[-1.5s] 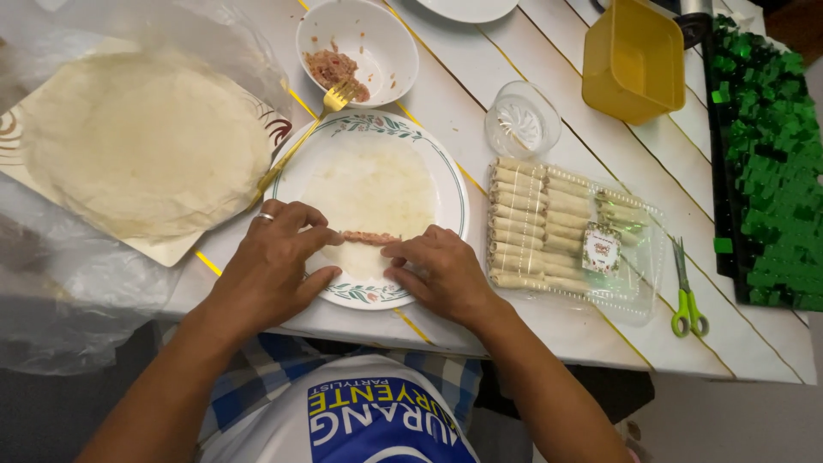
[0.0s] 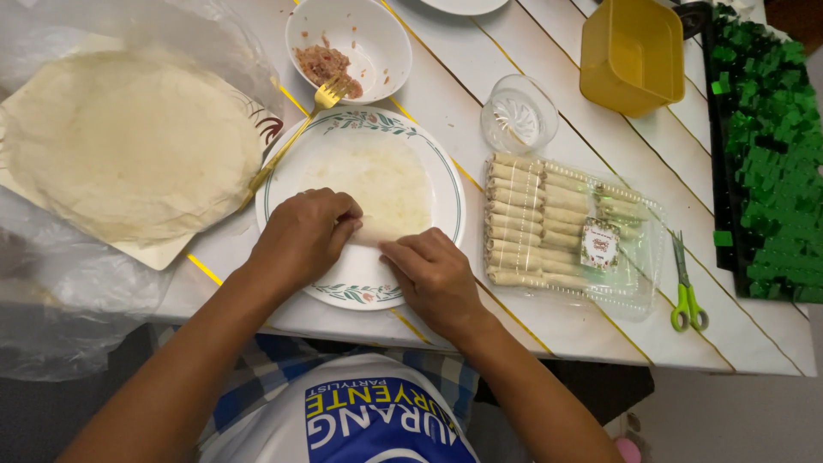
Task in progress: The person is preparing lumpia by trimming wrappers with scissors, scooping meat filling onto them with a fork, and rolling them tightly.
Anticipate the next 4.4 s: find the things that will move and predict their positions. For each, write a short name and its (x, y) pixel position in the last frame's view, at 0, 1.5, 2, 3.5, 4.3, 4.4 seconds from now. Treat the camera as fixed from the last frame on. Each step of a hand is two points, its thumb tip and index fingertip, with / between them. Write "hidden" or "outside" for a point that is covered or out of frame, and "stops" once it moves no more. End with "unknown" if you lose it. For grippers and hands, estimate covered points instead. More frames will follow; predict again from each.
left hand: (350, 220)/(354, 217) (349, 233)/(353, 232) (350, 241)/(357, 233) (372, 236)/(381, 237) stops
right hand: (389, 253)/(379, 246) (375, 238)/(368, 228) (400, 244)/(398, 231) (441, 209)/(439, 194) (403, 212)/(425, 158) (408, 222)/(427, 163)

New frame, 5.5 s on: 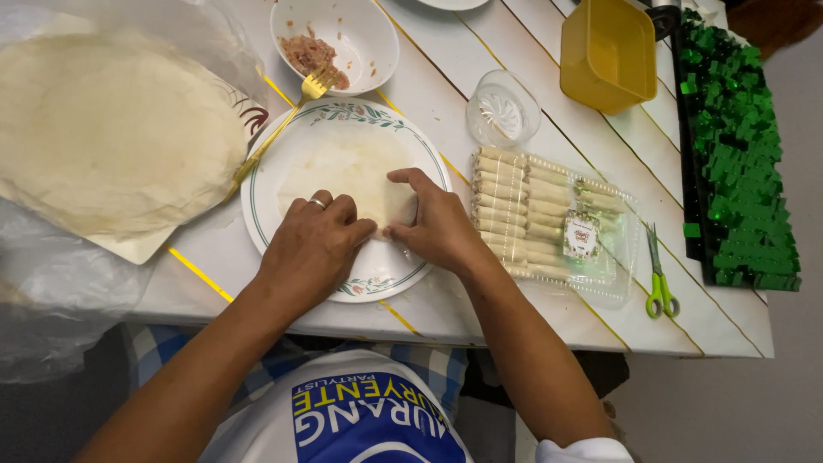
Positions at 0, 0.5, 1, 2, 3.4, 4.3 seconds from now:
left hand: (365, 230)/(367, 233) (364, 229)/(368, 234) (366, 229)/(370, 232) (361, 231)/(371, 216) (365, 228)/(371, 225) (365, 227)/(371, 225)
right hand: (390, 236)/(393, 179) (389, 235)/(394, 180) (383, 225)/(389, 167) (370, 206)/(370, 172) (368, 206)/(361, 175) (379, 187)/(378, 156)

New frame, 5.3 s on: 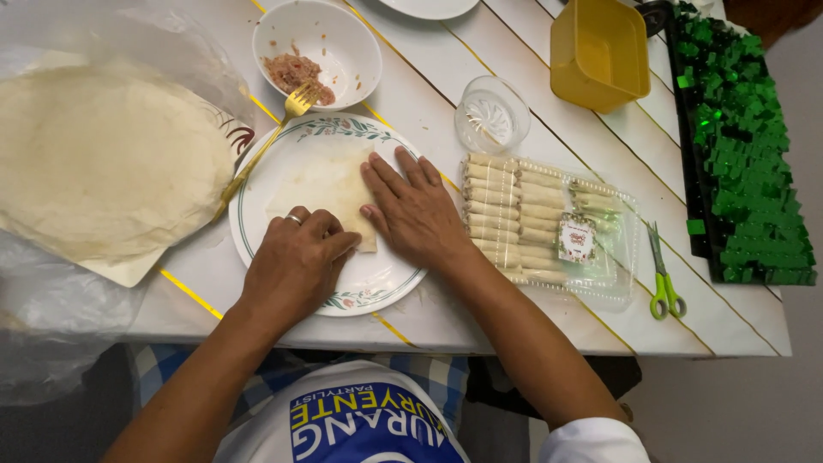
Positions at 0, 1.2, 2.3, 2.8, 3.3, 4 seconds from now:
left hand: (348, 244)/(355, 240) (345, 242)/(353, 238) (294, 248)/(298, 243) (291, 241)/(292, 243) (298, 236)/(305, 237) (307, 233)/(314, 203)
right hand: (363, 207)/(363, 168) (370, 231)/(359, 224) (342, 248)/(330, 236) (338, 247)/(315, 235) (342, 247)/(322, 236) (348, 250)/(323, 236)

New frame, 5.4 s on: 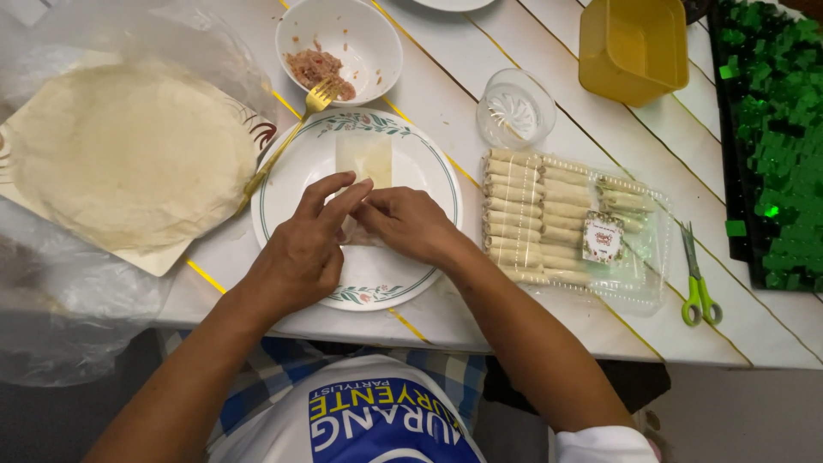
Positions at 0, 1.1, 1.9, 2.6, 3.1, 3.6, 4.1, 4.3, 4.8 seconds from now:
left hand: (327, 243)/(367, 186) (334, 221)/(339, 224) (334, 224)/(338, 224) (334, 225)/(340, 218) (332, 229)/(342, 218) (331, 228)/(337, 220) (352, 248)/(361, 232) (355, 254)/(360, 232) (361, 258)/(365, 230)
right hand: (353, 200)/(354, 221) (352, 241)/(362, 204) (343, 247)/(354, 187) (351, 231)/(363, 189) (364, 226)/(364, 195) (377, 211)/(373, 190) (378, 205)/(375, 185) (363, 199)/(357, 191) (361, 193)/(351, 175)

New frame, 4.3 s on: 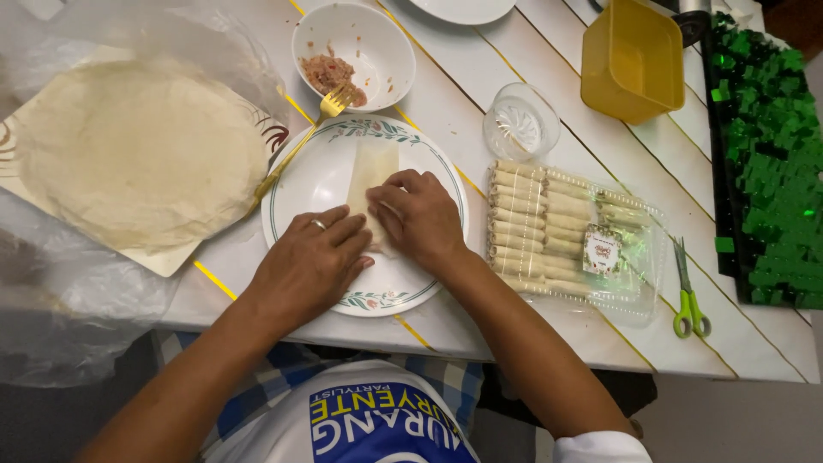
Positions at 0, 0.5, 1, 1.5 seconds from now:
right hand: (376, 204)/(370, 196) (374, 198)/(365, 180) (390, 187)/(386, 158) (391, 203)/(364, 195)

